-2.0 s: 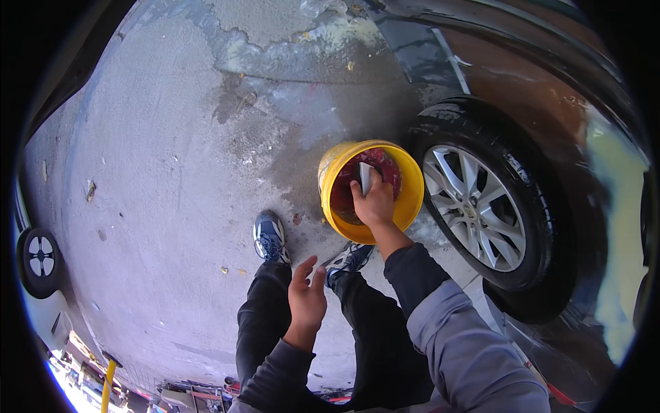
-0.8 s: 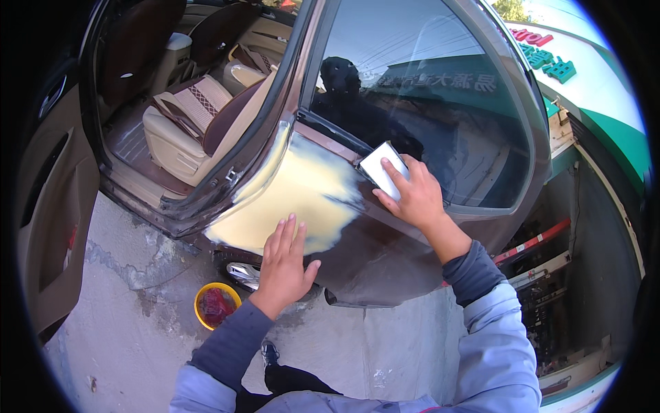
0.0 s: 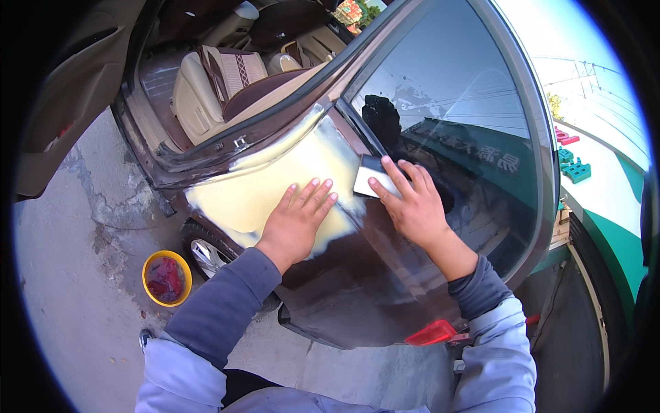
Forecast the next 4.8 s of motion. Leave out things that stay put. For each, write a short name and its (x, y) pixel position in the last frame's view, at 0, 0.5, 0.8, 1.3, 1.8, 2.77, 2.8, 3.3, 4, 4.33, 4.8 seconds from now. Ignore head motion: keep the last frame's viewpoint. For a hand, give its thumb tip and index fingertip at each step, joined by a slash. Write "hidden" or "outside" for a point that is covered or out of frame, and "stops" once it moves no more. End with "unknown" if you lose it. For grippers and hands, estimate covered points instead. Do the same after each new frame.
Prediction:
black and white sanding block: (377, 179) (368, 160) (387, 192) (362, 151) (388, 209) (386, 202) (381, 194) (355, 151) (382, 211) (367, 179) (361, 166)
right hand: (388, 193)/(369, 173) (399, 189)/(375, 169) (402, 207)/(376, 190) (395, 186)/(369, 162) (396, 214)/(370, 196) (394, 206)/(374, 187) (392, 205)/(371, 187) (383, 186)/(364, 165) (371, 225)/(383, 193) (351, 195)/(358, 164) (342, 180)/(349, 146)

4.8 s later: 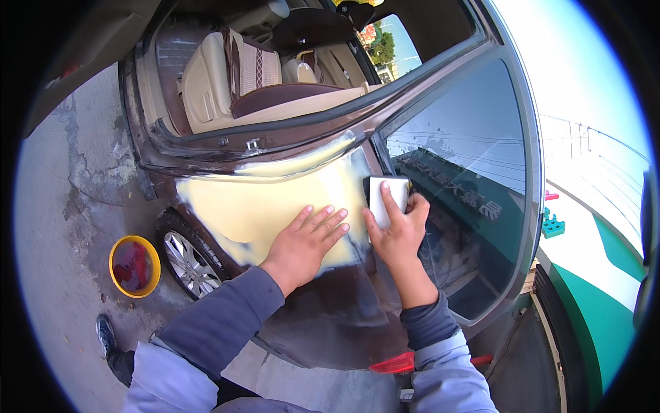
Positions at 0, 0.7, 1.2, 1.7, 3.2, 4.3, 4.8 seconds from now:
black and white sanding block: (387, 200) (382, 174) (384, 168) (375, 152) (401, 230) (386, 259) (359, 223)
left hand: (318, 248)/(346, 224) (319, 248)/(348, 224) (319, 248)/(348, 226) (320, 246)/(348, 225) (318, 243)/(346, 221) (299, 253)/(326, 225) (297, 252)/(325, 223)
right hand: (364, 209)/(381, 178) (360, 181)/(381, 149) (361, 174)/(384, 146) (357, 178)/(374, 146) (377, 234)/(390, 208) (367, 261)/(378, 236) (357, 249)/(366, 223)

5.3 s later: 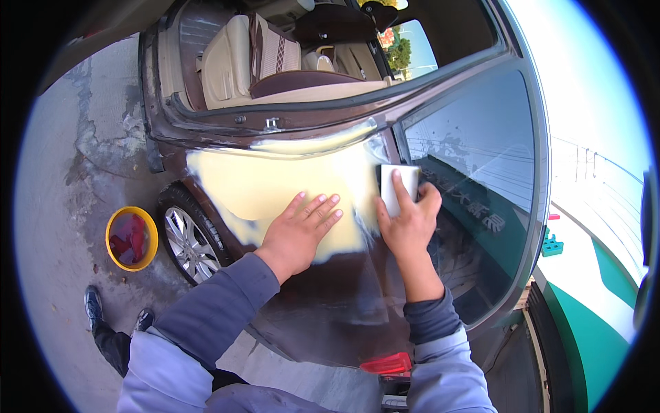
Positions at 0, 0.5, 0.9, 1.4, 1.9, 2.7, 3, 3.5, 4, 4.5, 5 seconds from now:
black and white sanding block: (398, 189) (372, 153) (357, 145) (377, 175) (335, 143) (355, 203) (374, 202) (396, 178) (378, 140) (386, 160) (403, 298)
right hand: (376, 194)/(392, 166) (360, 169)/(373, 136) (351, 171)/(361, 140) (356, 184)/(368, 152) (330, 174)/(334, 143) (348, 234)/(354, 206) (364, 224)/(378, 198) (371, 182)/(394, 156) (362, 164)/(378, 134) (366, 175)/(384, 151) (381, 302)/(411, 286)

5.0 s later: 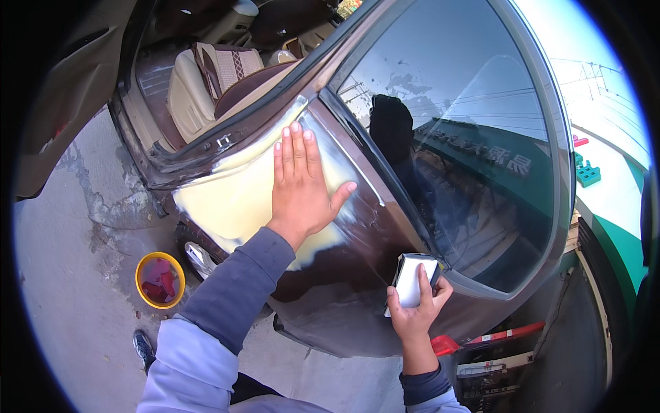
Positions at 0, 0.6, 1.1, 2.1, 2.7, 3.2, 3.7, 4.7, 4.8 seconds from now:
black and white sanding block: (414, 282) (393, 289) (373, 295) (169, 289) (171, 294) (194, 249) (277, 378) (180, 308) (190, 296)
red cloth rag: (159, 283) (159, 283) (159, 283) (159, 283) (152, 287) (166, 241) (368, 208) (335, 136) (375, 123)
left hand: (348, 180)/(305, 131) (351, 264)/(334, 211) (345, 289)/(330, 239) (139, 326)/(145, 329) (138, 316)/(145, 319) (159, 205)/(188, 231) (329, 220)/(380, 220) (313, 119)/(338, 126) (359, 100)/(384, 110)
right hand: (390, 292)/(419, 267) (370, 299)/(400, 273) (360, 312)/(390, 277) (165, 292)/(170, 283) (169, 290)/(170, 289) (192, 256)/(213, 213) (281, 380)/(290, 369) (181, 301)/(200, 311) (189, 291)/(216, 306)

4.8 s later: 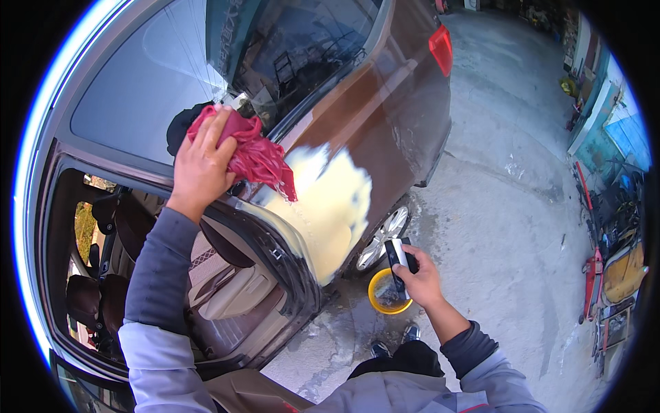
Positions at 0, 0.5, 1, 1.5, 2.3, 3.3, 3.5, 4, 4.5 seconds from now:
black and white sanding block: (398, 267) (331, 178) (327, 190) (296, 200) (317, 145) (294, 151) (326, 139) (322, 144) (295, 156)
red cloth rag: (244, 148) (240, 136) (218, 136) (221, 125) (221, 127) stops
left hand: (226, 163)/(231, 143) (239, 163)/(232, 123) (211, 152)/(206, 129) (218, 137)/(209, 113) (210, 145)/(206, 116) (203, 150)/(212, 118) (201, 147)/(212, 117) (204, 147)/(215, 119) (222, 152)/(215, 117)
right hand: (394, 268)/(404, 247) (322, 199)/(326, 173) (311, 201)/(328, 179) (279, 199)/(313, 190) (300, 145)/(321, 154) (287, 144)/(315, 148) (306, 138)/(323, 152) (302, 143)/(327, 152) (291, 144)/(320, 148)

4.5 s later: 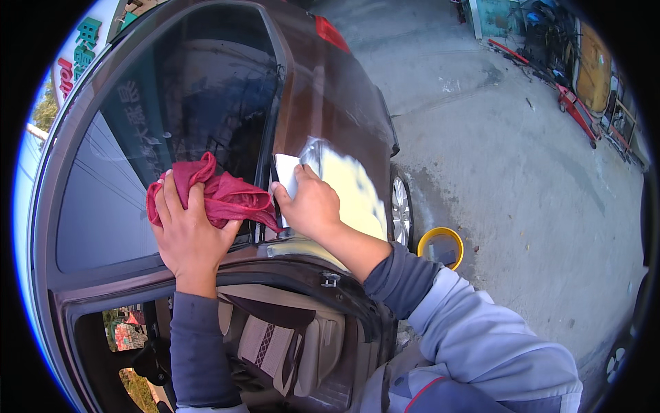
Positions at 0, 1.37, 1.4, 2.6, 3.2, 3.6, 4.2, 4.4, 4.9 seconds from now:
black and white sanding block: (287, 181) (301, 148) (299, 151) (288, 212) (277, 241) (287, 217) (278, 219) (296, 162) (306, 152)
red cloth rag: (211, 194) (196, 201) (197, 201) (197, 193) stops
left hand: (221, 217)/(197, 186) (197, 219)/(177, 194) (197, 218)/(177, 194) (204, 213)/(183, 184) (209, 211)/(187, 187) stops
right hand: (277, 172)/(302, 162) (283, 166)/(307, 164) (286, 164)/(308, 164) (275, 213)/(303, 192) (266, 237)/(294, 206) (277, 227)/(303, 203) (267, 229)/(292, 199) (280, 157)/(304, 162) (293, 147)/(312, 155)

